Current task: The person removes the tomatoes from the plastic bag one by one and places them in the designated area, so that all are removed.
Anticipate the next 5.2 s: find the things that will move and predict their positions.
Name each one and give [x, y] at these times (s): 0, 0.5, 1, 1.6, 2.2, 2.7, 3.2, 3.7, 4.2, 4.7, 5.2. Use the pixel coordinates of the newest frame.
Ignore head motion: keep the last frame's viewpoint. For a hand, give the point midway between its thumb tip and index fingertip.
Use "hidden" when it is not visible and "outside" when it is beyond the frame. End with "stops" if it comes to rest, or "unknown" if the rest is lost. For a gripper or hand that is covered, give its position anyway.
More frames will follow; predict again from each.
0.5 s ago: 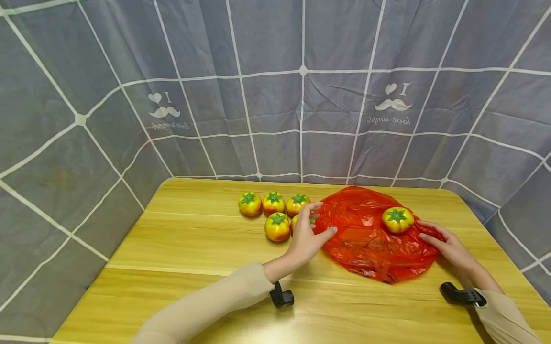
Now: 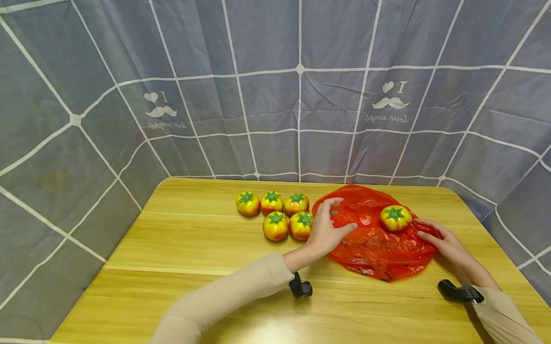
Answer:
left hand: [348, 212] [364, 208] [382, 208] [389, 211] [393, 211] [392, 214] [392, 217] [392, 217] [393, 217] [391, 219] [386, 218]

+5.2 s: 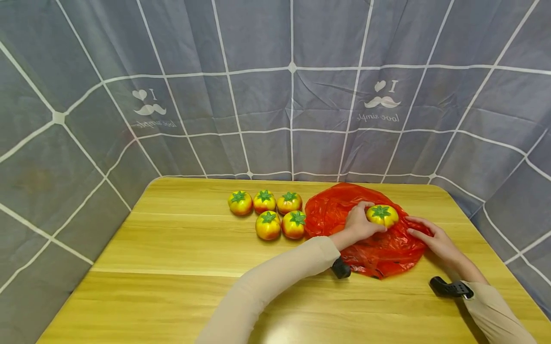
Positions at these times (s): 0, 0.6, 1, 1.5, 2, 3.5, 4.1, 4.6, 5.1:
yellow-red tomato: [382, 217] [378, 217] [371, 218] [358, 217] [343, 220] [264, 217] [241, 219] [236, 226] [237, 228]
left hand: [378, 216] [375, 217] [367, 217] [353, 217] [338, 219] [259, 219] [235, 220] [229, 227] [231, 229]

